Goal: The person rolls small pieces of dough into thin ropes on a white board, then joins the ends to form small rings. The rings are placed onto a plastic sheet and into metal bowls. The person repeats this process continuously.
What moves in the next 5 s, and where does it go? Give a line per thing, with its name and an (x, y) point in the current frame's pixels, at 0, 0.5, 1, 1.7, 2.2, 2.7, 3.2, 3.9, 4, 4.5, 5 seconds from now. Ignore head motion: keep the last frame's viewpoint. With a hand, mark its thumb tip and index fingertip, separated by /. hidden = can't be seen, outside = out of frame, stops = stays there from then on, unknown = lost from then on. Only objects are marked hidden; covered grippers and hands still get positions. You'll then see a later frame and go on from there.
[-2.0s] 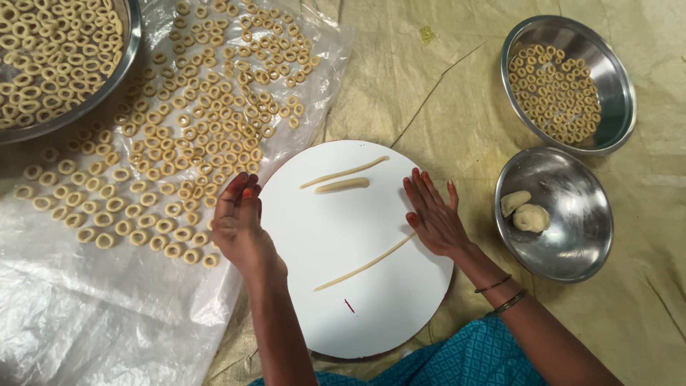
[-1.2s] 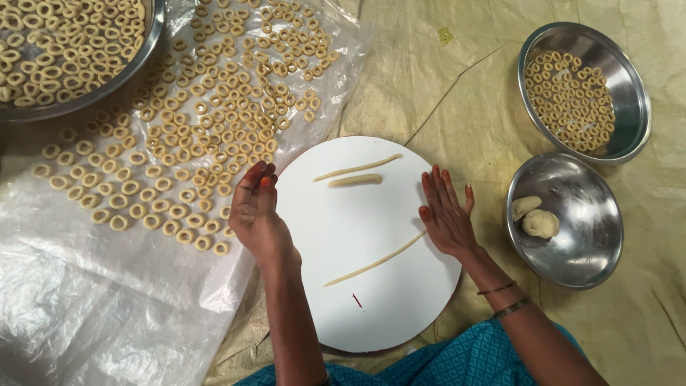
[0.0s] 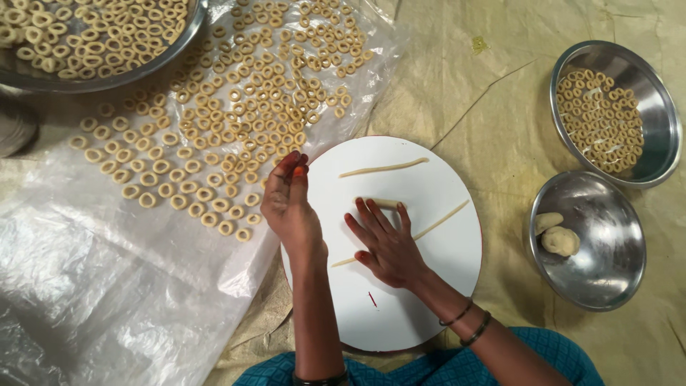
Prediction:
long thin dough rope: (407, 239) (401, 227) (401, 215) (392, 213) (396, 195) (392, 193) (392, 195) (390, 196) (391, 196) (392, 200) (390, 202)
short thick dough roll: (381, 203) (389, 182) stops
left hand: (300, 171)/(296, 155) (301, 172)/(297, 156) (298, 172)/(294, 156) (353, 198)/(357, 200) (370, 212)/(366, 215) (375, 201)/(374, 203) (373, 187)/(377, 187) (376, 199)/(382, 191) (375, 200)/(384, 190) (375, 204)/(381, 198) (374, 205)/(372, 198)
right hand: (354, 251)/(349, 214) (321, 244)/(316, 206) (343, 203)/(342, 177) (373, 223)/(371, 213) (396, 202)/(391, 196) (393, 199)/(386, 191) (386, 201)/(377, 196) (387, 203)/(381, 189) (386, 205)/(381, 188) (381, 214)/(381, 188) (387, 208)/(385, 188)

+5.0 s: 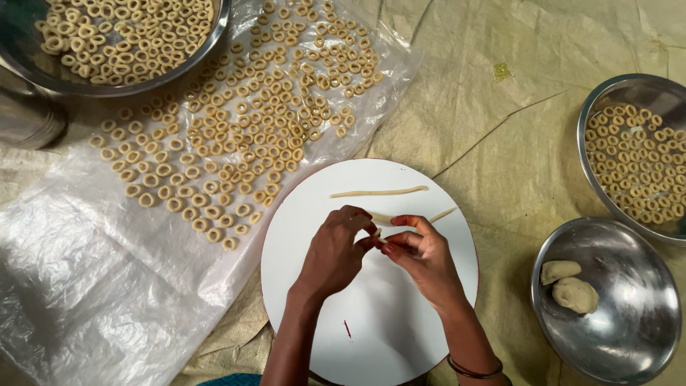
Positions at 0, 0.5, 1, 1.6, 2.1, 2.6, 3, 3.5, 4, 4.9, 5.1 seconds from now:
long thin dough rope: (392, 240) (401, 234) (402, 229) (391, 243) (391, 243) (387, 248) (386, 250) (387, 253) stops
small dough ring: hidden (369, 212) (356, 201) (381, 223) (381, 221) (380, 217) (359, 212) (350, 209) (348, 204) (303, 214) (308, 218)
left hand: (371, 242)/(370, 234) (365, 221)/(371, 217) (354, 209)/(361, 211) (376, 225)/(382, 230) (380, 225)/(373, 224) (378, 224)/(383, 220) (361, 215)/(364, 213) (351, 213)/(356, 212) (343, 208)/(350, 209) (306, 221)/(299, 213) (305, 229)/(290, 199)
right hand: (386, 246)/(390, 224) (393, 240)/(393, 223) (392, 239)/(391, 224) (389, 234)/(378, 231) (387, 234)/(379, 228) (386, 231)/(382, 227) (389, 230)/(385, 229) (391, 231)/(387, 230) (391, 232)/(386, 229) (386, 233)/(382, 231) (386, 232)/(380, 231)

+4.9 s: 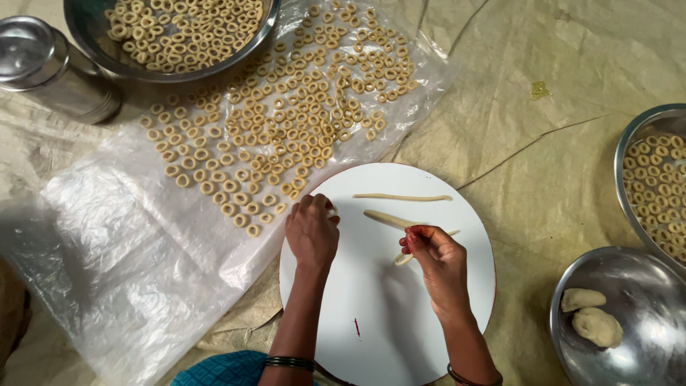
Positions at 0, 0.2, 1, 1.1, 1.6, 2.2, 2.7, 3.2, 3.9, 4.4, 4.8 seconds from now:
long thin dough rope: (405, 257) (405, 258) (414, 236) (411, 237) (419, 227) (419, 220) (408, 226) (410, 229) (407, 244) (429, 253) (424, 253)
left hand: (332, 217)/(327, 208) (331, 223)/(320, 193) (403, 231)/(403, 219) (402, 227)/(401, 215) (398, 233)/(400, 224) (399, 224)/(412, 223) (393, 217)/(401, 216) (401, 230)/(406, 219) (395, 240)/(400, 235) (400, 223)/(406, 220) (385, 219)/(393, 227)
right hand: (409, 235)/(406, 233) (410, 235)/(404, 233) (408, 239)/(414, 215) (402, 244)/(404, 221) (428, 236)/(424, 228) (419, 231)/(416, 226) (410, 237)/(404, 232) (410, 240)/(402, 238) (410, 251)/(403, 252) (440, 230)/(430, 233) (428, 233)/(419, 235)

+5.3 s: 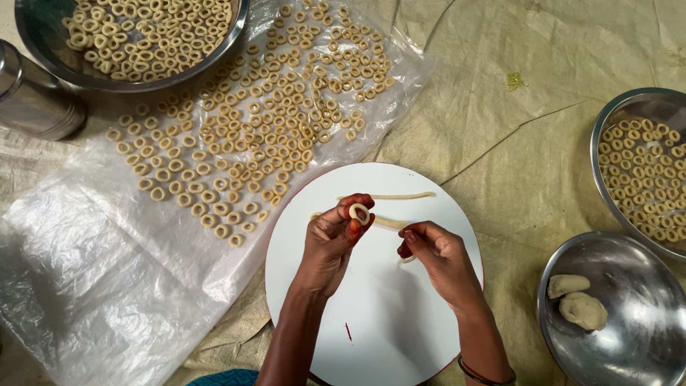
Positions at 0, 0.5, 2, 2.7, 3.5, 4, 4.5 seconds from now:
long thin dough rope: (406, 256) (405, 257) (405, 257) (406, 258) (405, 256) (400, 253) (392, 239)
small dough ring: (359, 213) (363, 208) (356, 202) (356, 211) (307, 225) stops
left hand: (360, 222)/(367, 209) (345, 211)/(366, 207) (358, 216)/(363, 202) (347, 210)/(363, 206) (304, 217)/(302, 213) (392, 253)/(386, 245) (382, 240)/(384, 236)
right hand: (408, 235)/(399, 237) (407, 236)/(398, 238) (406, 236)/(398, 238) (408, 236)/(399, 240) (409, 236)/(400, 236) (389, 255)/(399, 225) (386, 256)/(397, 223)

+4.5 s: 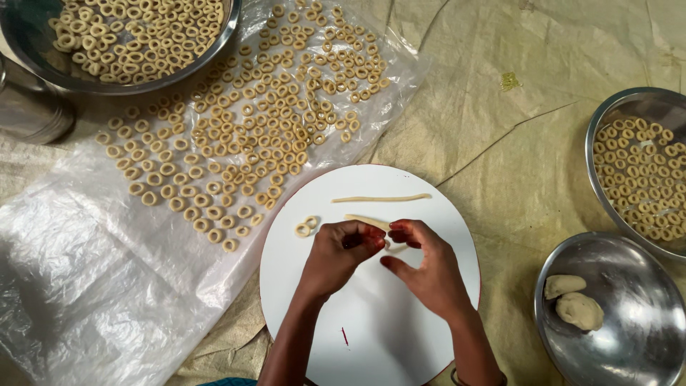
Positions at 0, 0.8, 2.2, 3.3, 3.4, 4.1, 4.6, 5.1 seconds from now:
long thin dough rope: (388, 243) (389, 223) (383, 249) (401, 260) stops
small dough ring: hidden hidden hidden (358, 208) (356, 207) (350, 202) (345, 209) hidden
left hand: (377, 244)/(380, 240) (370, 232)/(377, 235) (372, 248)/(373, 241) (351, 213)/(362, 217) (354, 218)/(361, 214) (355, 225)/(356, 211) (340, 212)/(346, 210) (336, 244)/(332, 250)
right hand: (381, 260)/(392, 227) (395, 238)/(392, 232) (383, 255)/(378, 255) (398, 239)/(390, 239) (397, 240)/(390, 240) (397, 242)/(389, 240) (399, 241)/(391, 239) (400, 237)/(391, 237)

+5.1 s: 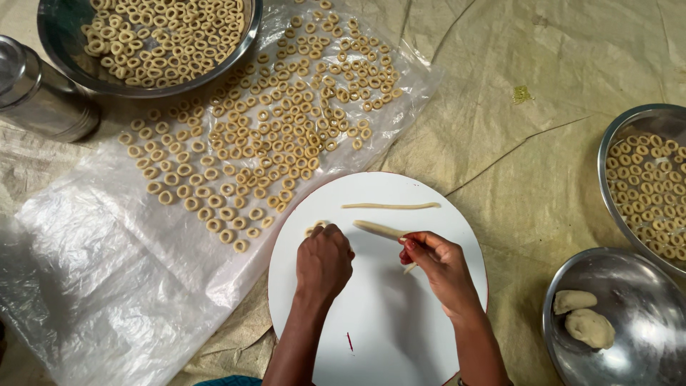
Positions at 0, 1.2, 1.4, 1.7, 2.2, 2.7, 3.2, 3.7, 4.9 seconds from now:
long thin dough rope: (409, 264) (407, 251) (407, 251) (395, 246) (393, 241) (396, 235) (399, 237) (387, 232) (391, 243)
left hand: (345, 249)/(340, 254) (342, 253)/(343, 248) (344, 247)/(345, 236) (386, 250)/(390, 237) (386, 246)/(390, 234) (384, 242)/(388, 234) (388, 251)/(387, 256) (378, 228)/(388, 230) (387, 246)/(386, 241)
right hand: (408, 244)/(399, 243) (407, 245)/(402, 236) (406, 243)/(401, 237) (396, 253)/(401, 241) (400, 246)/(398, 238) (408, 242)/(405, 231) (408, 239)/(406, 223) (390, 246)/(386, 232) (397, 252)/(389, 256)

